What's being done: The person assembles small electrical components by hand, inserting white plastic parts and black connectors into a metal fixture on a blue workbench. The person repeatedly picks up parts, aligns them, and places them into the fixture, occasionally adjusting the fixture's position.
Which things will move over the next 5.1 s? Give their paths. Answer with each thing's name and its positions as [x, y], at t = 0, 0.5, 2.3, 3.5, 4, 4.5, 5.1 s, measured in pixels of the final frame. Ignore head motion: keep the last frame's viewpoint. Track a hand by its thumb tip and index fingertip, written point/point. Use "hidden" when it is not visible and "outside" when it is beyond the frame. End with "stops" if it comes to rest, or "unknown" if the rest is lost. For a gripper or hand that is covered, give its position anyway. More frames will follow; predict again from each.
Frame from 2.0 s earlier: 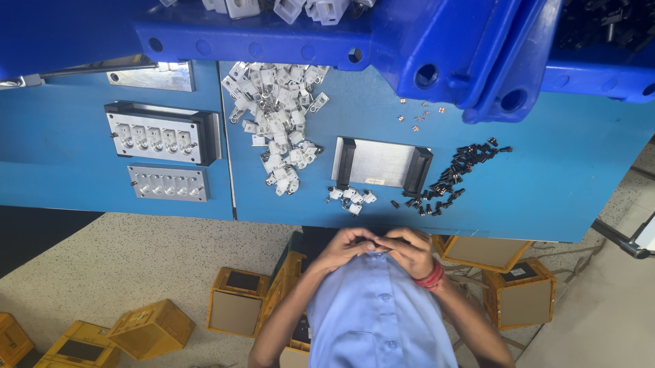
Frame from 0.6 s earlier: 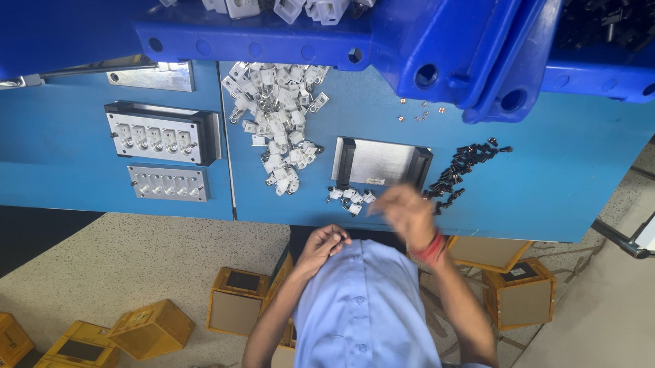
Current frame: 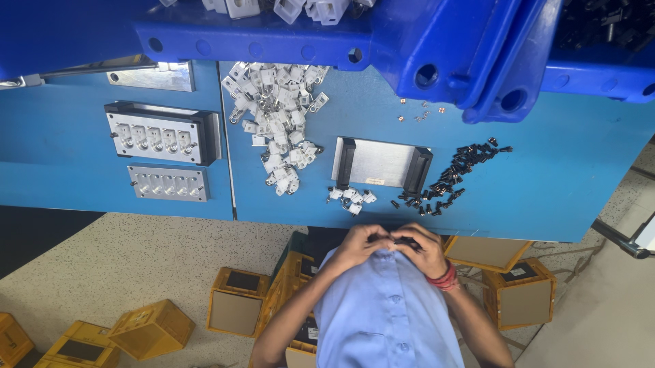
five-slot metal fixture plate: [168, 183] [168, 183] [168, 183] [386, 172] stops
thin black screwdriver: hidden hidden [362, 239] [419, 246] [398, 237] [373, 250] [383, 238]
white plastic housing: hidden hidden hidden hidden [322, 158] [339, 223] [360, 237]
left hand: [390, 244]/[389, 240] [364, 248]/[370, 238] [201, 217]/[195, 185] [370, 191]/[371, 161] [327, 159]/[317, 155] [347, 224]/[333, 220] [361, 242]/[366, 224]
right hand: [394, 247]/[394, 236] [398, 190]/[402, 182] [349, 253]/[355, 238] [405, 248]/[410, 239] [386, 240]/[393, 231] [353, 258]/[365, 246] [365, 242]/[372, 231]

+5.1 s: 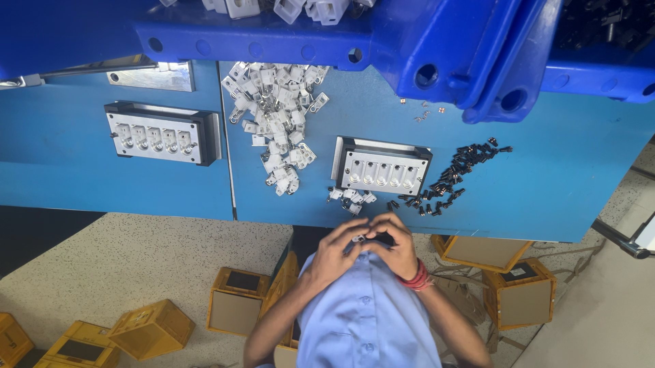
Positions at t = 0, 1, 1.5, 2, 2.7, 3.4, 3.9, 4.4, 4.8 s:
thin black screwdriver: [383, 239] [359, 247] hidden hidden hidden hidden hidden hidden hidden
white plastic housing: [359, 238] [347, 232] [355, 173] stops
white plastic housing: [336, 193] [336, 193] [337, 194] [338, 195] [368, 175] stops
white plastic housing: [354, 209] [354, 209] [354, 209] [354, 209] [376, 215] [384, 173] stops
white plastic housing: [349, 193] [349, 193] [349, 193] [349, 193] [349, 193] [349, 193] [367, 222] [398, 175] [397, 175]
white plastic housing: [357, 198] [357, 198] [357, 198] [357, 198] [357, 198] [357, 198] [357, 198] [357, 207] [407, 200]
left hand: [361, 243]/[366, 225] [348, 237]/[358, 224] [355, 189]/[355, 170] [338, 203]/[337, 196] [361, 199]/[364, 182] [340, 201]/[331, 198] [353, 223]/[355, 217] [347, 213]/[350, 202] [375, 208]/[377, 191]
right hand: [364, 243]/[371, 232] [366, 269]/[362, 260] [382, 258]/[387, 254] [367, 228]/[366, 217] [375, 228]/[380, 226] [392, 191]/[391, 184] [362, 229]/[371, 215] [390, 193]/[404, 175] [397, 208]/[410, 191]

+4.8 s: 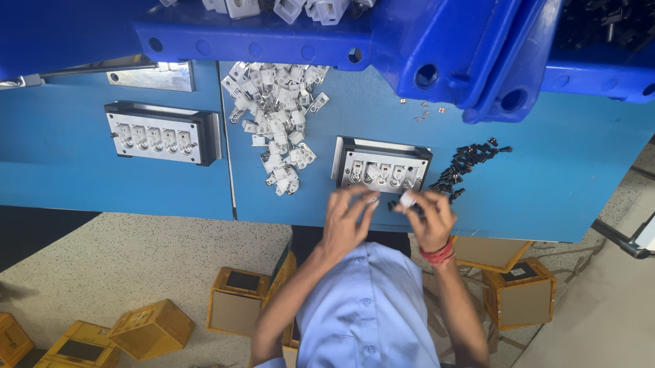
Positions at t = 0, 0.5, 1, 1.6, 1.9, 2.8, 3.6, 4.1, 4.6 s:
five-slot metal fixture plate: [385, 173] [385, 173] [386, 172] [260, 186] [73, 147] [93, 142] [93, 142] [93, 142] hidden
thin black screwdriver: hidden hidden hidden [385, 271] [381, 264] hidden hidden hidden [350, 247]
white plastic housing: [407, 199] [413, 174] [413, 175] hidden hidden hidden hidden hidden hidden
white plastic housing: hidden hidden hidden hidden hidden [291, 187] [307, 193] [332, 236] [337, 226]
left hand: [375, 207]/[377, 190] [365, 187]/[361, 175] [393, 193]/[383, 186] [257, 209]/[252, 198] [80, 155]/[84, 143] [308, 193]/[295, 188] [309, 199]/[296, 201] [335, 243]/[337, 227] [341, 231]/[344, 216]
right hand: [397, 207]/[410, 190] [406, 187]/[422, 164] [426, 207]/[434, 196] [371, 252]/[380, 246] [370, 248]/[371, 240] [394, 220]/[397, 208] [353, 228]/[354, 217] [332, 242]/[341, 231] [360, 279]/[355, 267]

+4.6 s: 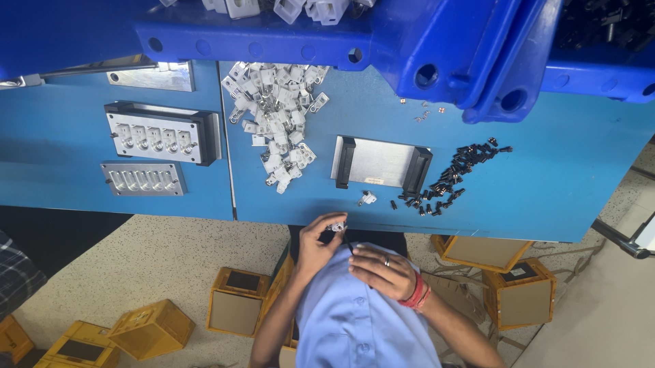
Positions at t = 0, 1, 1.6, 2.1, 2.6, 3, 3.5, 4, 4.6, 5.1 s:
five-slot metal fixture plate: [143, 180] [143, 179] [378, 206] [384, 170] stops
white plastic housing: [337, 226] [357, 234] [441, 245] [416, 194] [412, 174] stops
white plastic housing: hidden hidden hidden hidden hidden [320, 175] [347, 219] [357, 224] [356, 225] [357, 238]
left hand: [340, 231]/[344, 215] [153, 196]/[148, 159] [370, 218]/[398, 185] [366, 197]/[371, 145] [330, 173]/[307, 146] [320, 179]/[312, 172] [355, 225]/[350, 212] [364, 229]/[363, 214] [362, 232]/[365, 216] [365, 244]/[368, 228]
right hand: [359, 278]/[354, 267] [348, 247]/[359, 228] [438, 256]/[447, 234] [405, 204]/[418, 185] [411, 193]/[431, 177] [403, 204]/[415, 197] [403, 199]/[411, 197] [407, 194]/[417, 196] [378, 234]/[378, 231] [363, 241]/[365, 233]

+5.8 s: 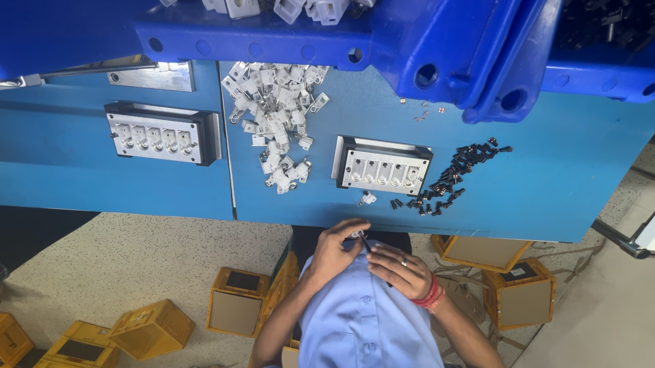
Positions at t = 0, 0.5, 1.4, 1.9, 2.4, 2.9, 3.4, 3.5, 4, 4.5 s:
white plastic housing: [356, 234] [346, 235] [398, 171] stops
white plastic housing: hidden hidden [300, 172] [335, 221] [355, 234] [356, 234] [369, 236] [372, 224] [387, 174] [386, 173]
white plastic housing: hidden hidden hidden hidden hidden hidden hidden hidden [303, 170] [350, 221]
left hand: [360, 240]/[366, 223] [348, 242]/[358, 227] [309, 176]/[294, 166] [341, 229]/[340, 211] [356, 242]/[361, 223] [358, 238]/[364, 221] [363, 261]/[364, 220] [343, 240]/[342, 208] [292, 196]/[307, 171] [354, 225]/[347, 218]
right hand: [378, 274]/[371, 261] [362, 270]/[357, 258] [387, 185]/[403, 165] [388, 214]/[393, 202] [357, 240]/[365, 230] [379, 282]/[374, 273] [364, 245]/[372, 227] [363, 235]/[374, 215] [387, 194]/[403, 178] [390, 215]/[393, 207]

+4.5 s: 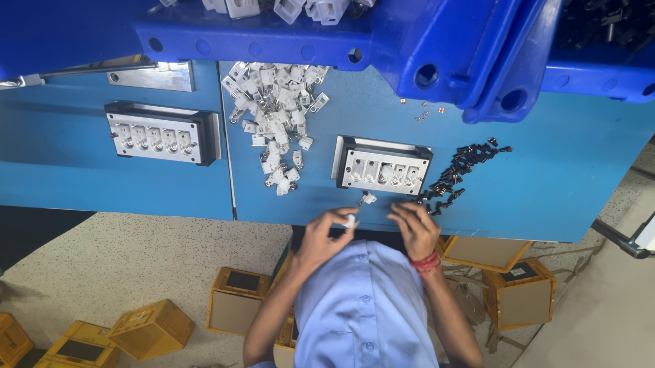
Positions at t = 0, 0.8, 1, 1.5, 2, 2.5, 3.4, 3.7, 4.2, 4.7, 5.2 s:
thin black screwdriver: hidden hidden hidden [374, 246] hidden hidden hidden [383, 252] [377, 251] [387, 246] [396, 241]
white plastic housing: [350, 221] [373, 242] [357, 239] [364, 234] [371, 172] stops
white plastic housing: hidden hidden hidden hidden hidden [306, 142] [367, 235] [365, 232] [359, 222] [358, 170] [357, 170]
left hand: [354, 225]/[347, 218] [358, 249]/[370, 236] [358, 244]/[366, 229] [365, 241]/[374, 227] [375, 184]/[372, 166] [307, 156]/[313, 140] [369, 240]/[375, 225] [366, 237]/[375, 221] [357, 226]/[365, 211] [371, 184]/[362, 156] [388, 179]/[378, 162]
right hand: [390, 215]/[394, 207] [363, 249]/[373, 241] [373, 244]/[371, 237] [380, 271]/[377, 261] [390, 264]/[391, 259] [422, 220]/[425, 212] [375, 241]/[379, 233] [390, 280]/[384, 273] [378, 280]/[381, 272] [401, 264]/[406, 261] [402, 259]/[408, 256]

